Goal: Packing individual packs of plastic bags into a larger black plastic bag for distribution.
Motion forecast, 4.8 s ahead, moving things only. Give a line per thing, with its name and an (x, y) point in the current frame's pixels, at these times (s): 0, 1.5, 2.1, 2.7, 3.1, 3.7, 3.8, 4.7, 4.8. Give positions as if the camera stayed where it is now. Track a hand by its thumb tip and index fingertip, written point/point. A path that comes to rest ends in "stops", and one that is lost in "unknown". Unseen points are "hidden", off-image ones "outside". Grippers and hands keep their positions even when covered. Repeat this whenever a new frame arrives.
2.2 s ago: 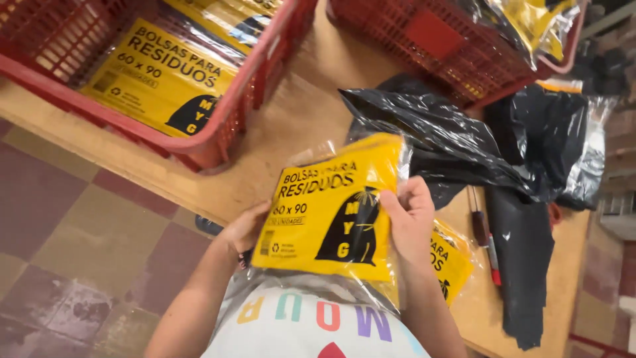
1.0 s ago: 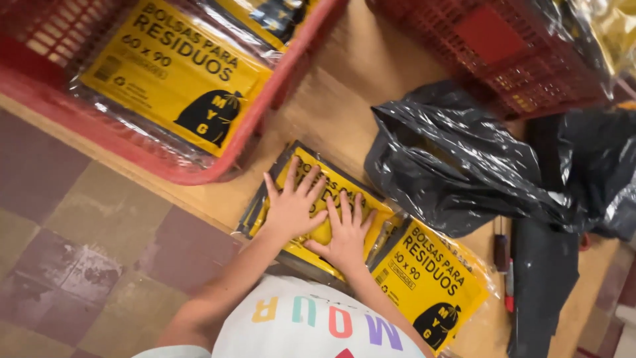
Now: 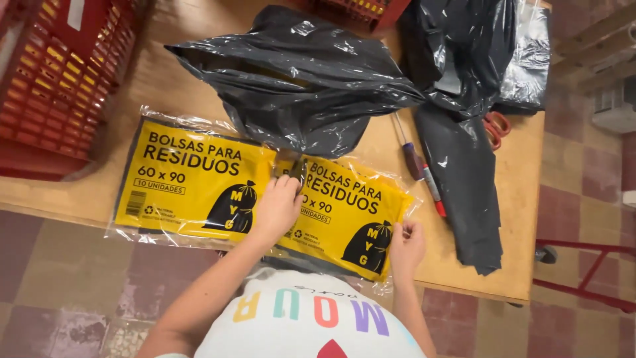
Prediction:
yellow pack of trash bags: (343, 217) (180, 172) (181, 174) (181, 174) (181, 174) (181, 174) (181, 174) hidden hidden
yellow pack of trash bags: hidden (327, 213) (352, 217) (356, 225) (369, 220) (276, 177) (288, 171) (197, 178) (197, 172)
left hand: (301, 199)/(296, 193) (208, 190)/(198, 176) (311, 221)/(298, 201) (324, 211)/(304, 196) (320, 203)/(327, 199) (206, 206)/(201, 192) (203, 218)/(194, 207) (126, 172)/(121, 160) (129, 170)/(118, 160)
right hand: (395, 223)/(399, 227) (358, 206)/(384, 200) (404, 231)/(404, 232) (397, 236)/(410, 231) (394, 226)/(390, 213) (341, 188)/(347, 176) (325, 188)/(331, 171) (256, 185)/(261, 172) (258, 182)/(265, 169)

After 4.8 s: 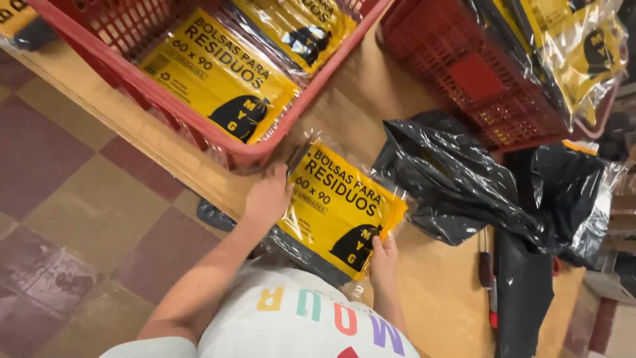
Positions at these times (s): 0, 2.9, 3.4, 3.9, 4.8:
red plastic crate: (214, 75) (214, 75) (214, 75) (211, 23) (157, 75)
yellow pack of trash bags: (296, 28) outside (585, 198) (430, 267) (430, 276)
left hand: (292, 186)/(284, 173) outside (512, 195)/(530, 139) (253, 149)/(218, 123) (163, 275)/(92, 238)

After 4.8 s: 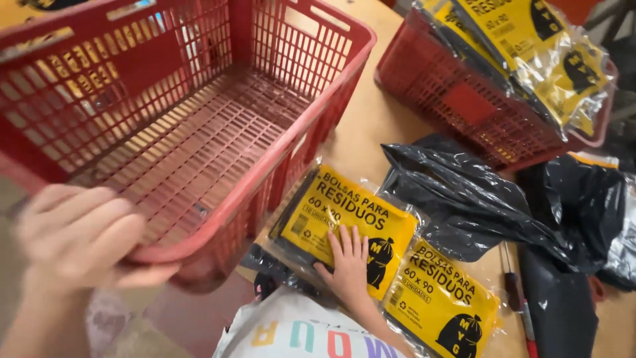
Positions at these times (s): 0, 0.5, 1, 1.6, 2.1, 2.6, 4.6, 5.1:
red plastic crate: (189, 134) hidden hidden outside outside outside outside outside
right hand: (313, 265)/(329, 234) (315, 262)/(328, 230) (296, 258)/(305, 245) (125, 299)/(130, 297) (99, 262)/(109, 257) outside unknown

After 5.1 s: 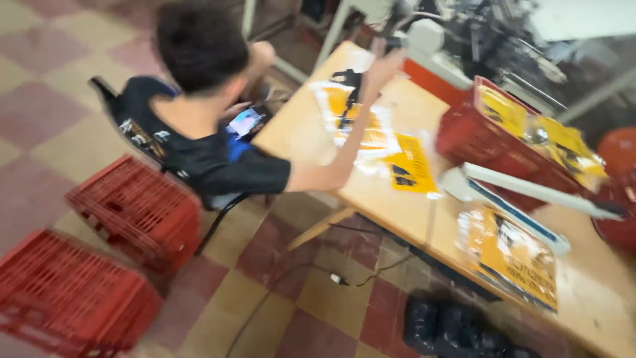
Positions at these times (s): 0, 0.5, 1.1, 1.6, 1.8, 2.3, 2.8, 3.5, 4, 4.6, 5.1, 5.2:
stack of yellow trash bag packs: outside outside outside outside (631, 309) (629, 310) (620, 312) outside (627, 311) (629, 311) (635, 313) outside

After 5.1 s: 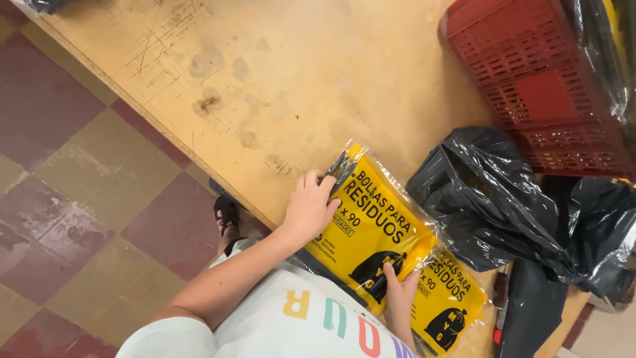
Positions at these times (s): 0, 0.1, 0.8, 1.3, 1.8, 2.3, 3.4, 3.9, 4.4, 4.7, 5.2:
stack of yellow trash bag packs: (370, 229) (371, 230) (372, 235) (374, 237) (369, 234) (338, 199) (326, 184) (326, 184) hidden hidden hidden
yellow pack of trash bags: (449, 300) (449, 300) (449, 300) (449, 300) (449, 300) (449, 300) (433, 309) (463, 308) (342, 197) (338, 189) (333, 174)
left hand: (337, 200)/(332, 187) (340, 199)/(335, 178) (349, 211)/(340, 200) (353, 220)/(340, 206) (348, 210)/(337, 192) (325, 174)/(326, 140) (432, 296)/(421, 283) (403, 267)/(414, 253) (313, 165)/(302, 143) (331, 172)/(296, 145) (338, 179)/(318, 149)
right hand: (387, 263)/(407, 255) (387, 263)/(404, 259) (382, 271)/(388, 267) (387, 272)/(389, 270) (382, 270)/(381, 267) (419, 270)/(435, 268) (465, 332)/(463, 326) outside (395, 237)/(399, 245) (363, 211)/(386, 215) (361, 209)/(378, 212)

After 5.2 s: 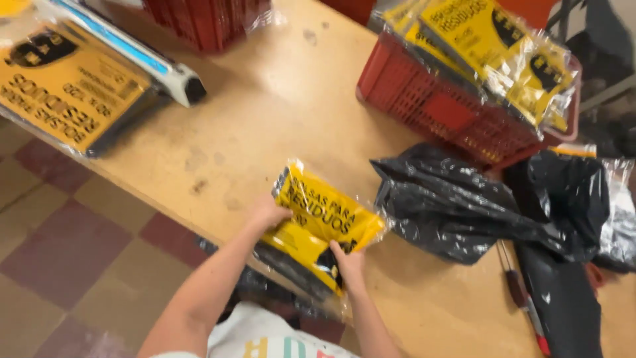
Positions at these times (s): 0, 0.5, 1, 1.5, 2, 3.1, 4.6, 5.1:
yellow pack of trash bags: (472, 35) (472, 35) (472, 35) (485, 24) (483, 26) (331, 234) (319, 232) (319, 232)
left hand: (299, 215)/(283, 200) (303, 178)/(289, 159) (429, 81)/(432, 72) (481, 45)/(478, 42) (478, 55)/(478, 59) (278, 224)/(269, 228) (295, 201)/(296, 173) (417, 194)/(418, 190)
right hand: (325, 233)/(349, 238) (393, 261)/(388, 268) (390, 266)/(389, 274) (384, 267)/(385, 272) (382, 263)/(381, 268) (373, 236)/(378, 230) (418, 241)/(429, 238) (440, 219)/(445, 220)

